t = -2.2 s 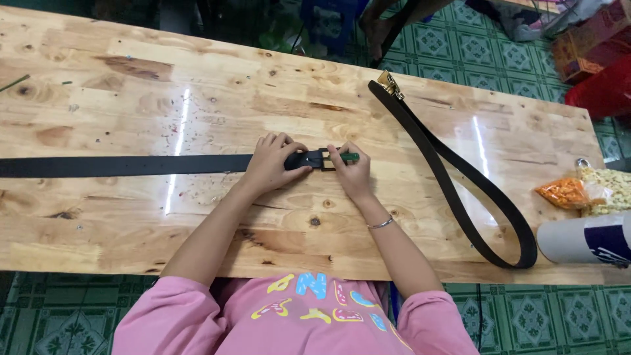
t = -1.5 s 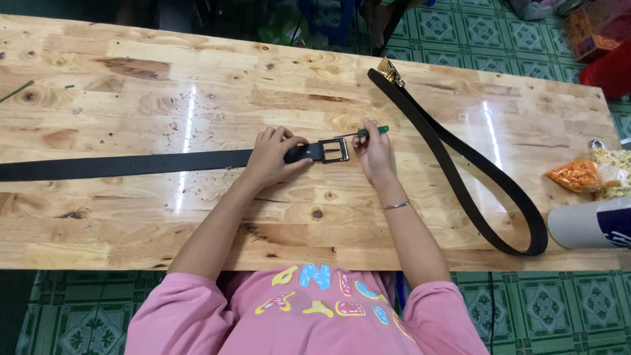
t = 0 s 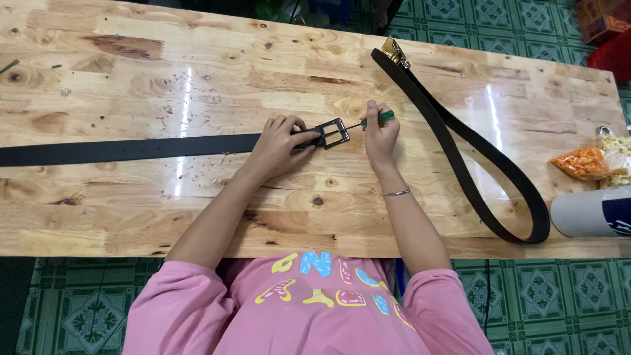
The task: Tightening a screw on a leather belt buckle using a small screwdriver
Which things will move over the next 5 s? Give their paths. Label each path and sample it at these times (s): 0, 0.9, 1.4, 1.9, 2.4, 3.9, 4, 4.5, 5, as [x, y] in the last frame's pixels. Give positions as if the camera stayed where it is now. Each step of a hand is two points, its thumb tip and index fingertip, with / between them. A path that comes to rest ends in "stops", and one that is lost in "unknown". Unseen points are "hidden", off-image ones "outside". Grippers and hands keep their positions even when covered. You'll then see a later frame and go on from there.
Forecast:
small green-handled screwdriver: [370, 120] [370, 121] [373, 120] [373, 120] [359, 133] [386, 120] [391, 118] [383, 119] [381, 122]
left hand: [315, 148]/[315, 137] [313, 146]/[315, 136] [312, 146]/[315, 136] [313, 146]/[317, 137] [314, 150]/[320, 138] [263, 95]/[270, 93] [253, 92]/[261, 89] [260, 96]/[268, 93] [266, 99]/[271, 95]
right hand: [373, 102]/[366, 119] [376, 104]/[366, 120] [379, 103]/[367, 120] [378, 103]/[367, 119] [352, 116]/[350, 135] [395, 102]/[395, 93] [403, 102]/[400, 95] [394, 102]/[388, 99] [392, 100]/[380, 102]

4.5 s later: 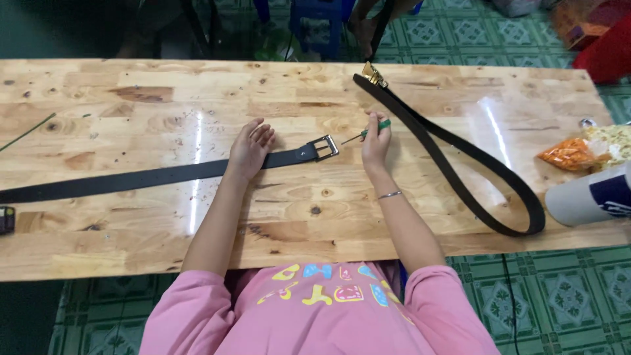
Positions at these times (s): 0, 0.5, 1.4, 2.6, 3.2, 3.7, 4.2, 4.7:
small green-handled screwdriver: [367, 132] [366, 135] [368, 117] [360, 129] [349, 141] [350, 139] [342, 145] [333, 128]
left hand: [256, 123]/[262, 120] [260, 125]/[265, 121] [285, 135]/[284, 132] [305, 162]/[308, 154] [306, 160]/[308, 153] [308, 161]/[307, 154] [310, 164]/[312, 148] [295, 161]/[296, 138]
right hand: [374, 116]/[369, 115] [372, 115]/[362, 118] [366, 116]/[367, 111] [361, 117]/[352, 125] [345, 128]/[349, 143] [345, 126]/[351, 142] [334, 132]/[339, 147] [330, 133]/[330, 126]

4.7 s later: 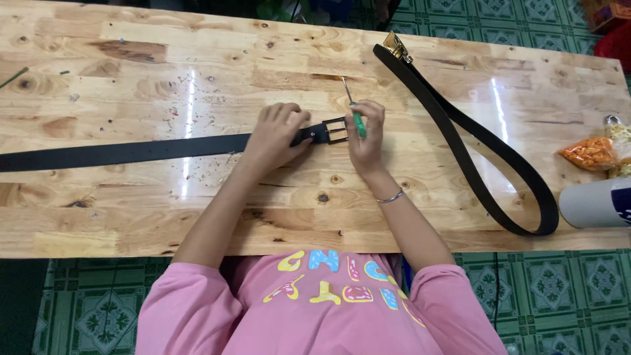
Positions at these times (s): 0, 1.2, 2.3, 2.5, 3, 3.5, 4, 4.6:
small green-handled screwdriver: [355, 110] [336, 139] [334, 140] [333, 141] [333, 140] [335, 141] [335, 141] [360, 123]
left hand: [307, 142]/[309, 117] [310, 145]/[300, 128] stops
right hand: [350, 115]/[352, 107] [329, 139]/[333, 128] [328, 136]/[329, 132] [327, 136]/[328, 134] [328, 138]/[329, 133] [326, 139]/[328, 137] [328, 138]/[327, 136] [352, 120]/[356, 115]

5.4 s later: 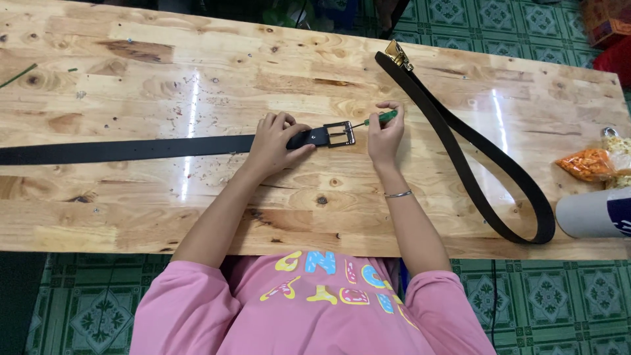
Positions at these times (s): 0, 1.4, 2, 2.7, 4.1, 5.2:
small green-handled screwdriver: [376, 120] [370, 121] [357, 128] [354, 131] [347, 135] [328, 145]
left hand: [313, 145]/[307, 130] [316, 149]/[321, 137] [317, 148]/[322, 137] [313, 151]/[321, 138] [316, 137]/[323, 128] [317, 148]/[327, 129]
right hand: [373, 117]/[379, 108] [363, 116]/[367, 101] [349, 123]/[352, 110] [343, 126]/[343, 116] [336, 131]/[338, 125] [320, 144]/[331, 142]

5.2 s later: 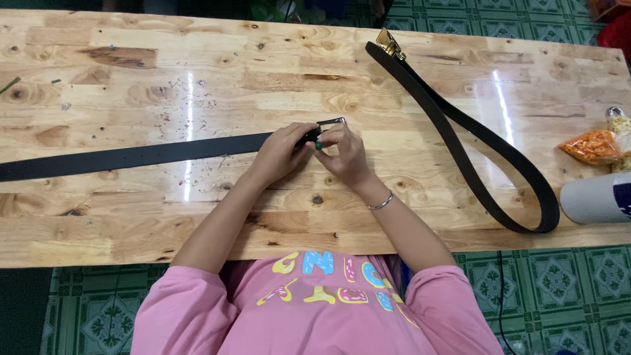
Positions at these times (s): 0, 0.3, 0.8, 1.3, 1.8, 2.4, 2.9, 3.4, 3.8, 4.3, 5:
small green-handled screwdriver: [318, 145] [321, 140] [322, 138] [323, 145] [319, 141] [327, 129] [325, 130] [321, 131] [325, 128] stops
black leather belt with silver pin buckle: [175, 152] [175, 152] [174, 152] [183, 151] [186, 150] [185, 150] [181, 151] [170, 153] [167, 153] stops
left hand: [309, 147]/[317, 127] [311, 144]/[315, 119] [310, 144]/[312, 118] [307, 146]/[312, 117] [306, 148]/[314, 123] [309, 144]/[314, 126] [308, 146]/[314, 126] [309, 146]/[313, 124] [309, 144]/[308, 114] [311, 146]/[309, 111] [313, 152]/[298, 106]
right hand: [311, 144]/[322, 142] [315, 139]/[326, 136] [315, 137]/[325, 134] [309, 144]/[307, 141] [307, 148]/[306, 143] [314, 133]/[310, 131] [312, 132]/[307, 132] [311, 134]/[306, 130] [315, 129]/[308, 127] [315, 129]/[305, 129] [319, 126]/[314, 118]

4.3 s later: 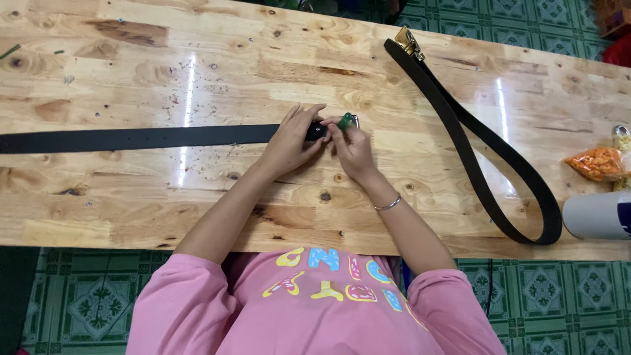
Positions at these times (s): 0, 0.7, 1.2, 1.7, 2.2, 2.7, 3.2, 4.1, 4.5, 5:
small green-handled screwdriver: [341, 124] [344, 126] [345, 130] [332, 118] [327, 122] [328, 117] [324, 127] [330, 124] [336, 121] [335, 122]
black leather belt with silver pin buckle: [177, 137] [174, 137] [174, 137] [173, 137] [172, 141] [149, 137] stops
left hand: [324, 141]/[326, 105] [326, 148]/[315, 99] [317, 141]/[311, 122] [317, 140]/[310, 122] [316, 152]/[308, 122] [234, 302]/[230, 290] [242, 292]/[237, 283] [228, 303]/[233, 295] [247, 282]/[265, 258] [226, 308]/[233, 299]
right hand: [332, 125]/[322, 124] [336, 122]/[332, 113] [338, 125]/[332, 117] [326, 124]/[349, 78] [333, 115]/[331, 94] [331, 115]/[334, 108] [330, 124]/[332, 118] [339, 120]/[341, 114] stops

